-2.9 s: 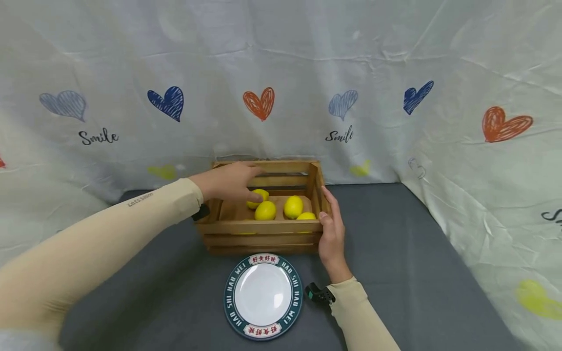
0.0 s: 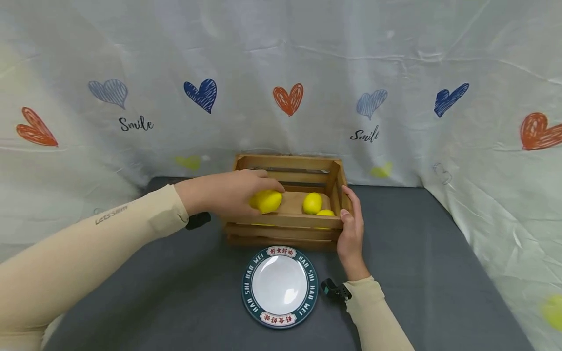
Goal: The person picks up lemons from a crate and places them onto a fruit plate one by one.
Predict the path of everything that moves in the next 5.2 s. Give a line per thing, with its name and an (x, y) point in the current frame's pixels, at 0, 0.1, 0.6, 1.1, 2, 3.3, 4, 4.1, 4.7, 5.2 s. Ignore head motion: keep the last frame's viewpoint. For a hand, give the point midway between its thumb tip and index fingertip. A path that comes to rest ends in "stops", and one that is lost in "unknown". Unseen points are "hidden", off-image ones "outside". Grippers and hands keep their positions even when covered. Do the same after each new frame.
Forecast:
yellow lemon: (266, 201) (266, 207) (266, 242) (264, 266) (269, 272) stops
left hand: (271, 206) (270, 213) (268, 249) (265, 270) (270, 277) (307, 200) (317, 206) (317, 208) (317, 209) (311, 202)

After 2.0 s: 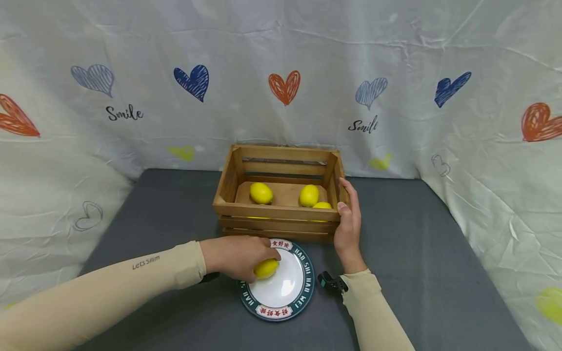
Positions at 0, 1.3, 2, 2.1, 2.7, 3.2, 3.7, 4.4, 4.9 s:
yellow lemon: (309, 196) (309, 196) (315, 198) (315, 200) (316, 199) (305, 192) (287, 185) (272, 200) (279, 228)
left hand: (266, 271) (304, 194) (313, 200) (314, 202) (314, 203) (307, 195) (291, 191) (279, 207) (286, 236)

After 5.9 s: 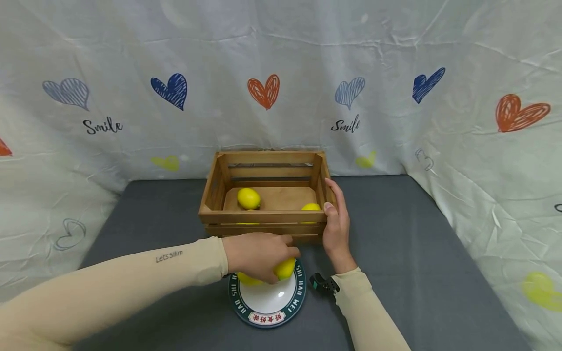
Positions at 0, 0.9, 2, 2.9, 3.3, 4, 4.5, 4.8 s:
yellow lemon: (311, 208) (311, 208) (311, 208) (311, 208) (315, 210) (307, 208) (297, 201) (282, 192)
left hand: (285, 272) (284, 271) (308, 218) (313, 206) (313, 210) (306, 211) (299, 205) (285, 196)

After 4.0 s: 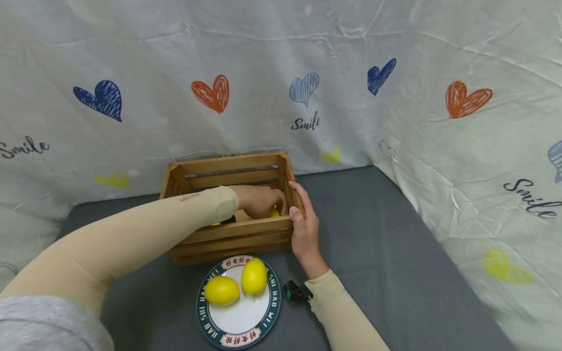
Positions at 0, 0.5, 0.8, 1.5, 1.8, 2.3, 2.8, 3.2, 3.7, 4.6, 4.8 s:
yellow lemon: (275, 213) (262, 207) (242, 200) (213, 218) (209, 238) (200, 273) (188, 313) (192, 321) (198, 309) (209, 307) (209, 307)
left hand: (273, 215) (264, 211) (247, 204) (219, 223) (214, 244) (204, 281) (192, 319) (196, 325) (203, 315) (203, 287) (207, 277)

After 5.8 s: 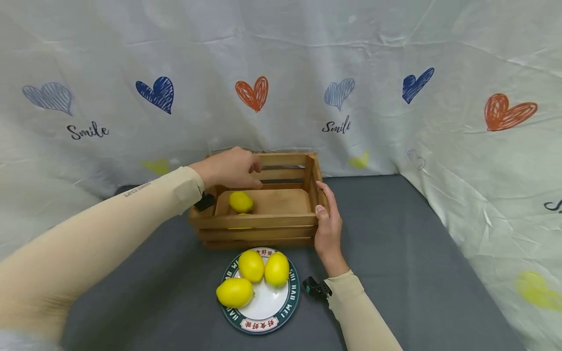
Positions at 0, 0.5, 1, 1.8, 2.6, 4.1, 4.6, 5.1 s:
yellow lemon: (241, 202) (241, 202) (240, 202) (240, 201) (239, 187) (254, 274) (263, 300) (263, 313)
left hand: (260, 181) (251, 195) (252, 201) (249, 202) (244, 190) (260, 278) (267, 308) (265, 322)

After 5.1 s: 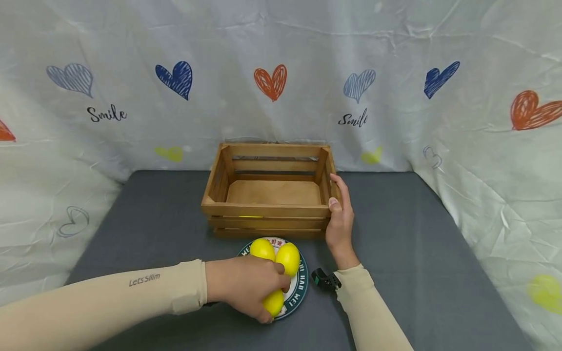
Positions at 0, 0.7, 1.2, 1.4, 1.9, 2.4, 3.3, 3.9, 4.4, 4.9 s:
yellow lemon: (250, 216) (250, 216) (250, 216) (250, 216) (250, 216) (250, 216) (257, 206) (262, 200) (260, 190) (263, 187)
left hand: (275, 310) (274, 311) (280, 284) (284, 252) (280, 189) (266, 197) (260, 211) (262, 203) (262, 195) (266, 194)

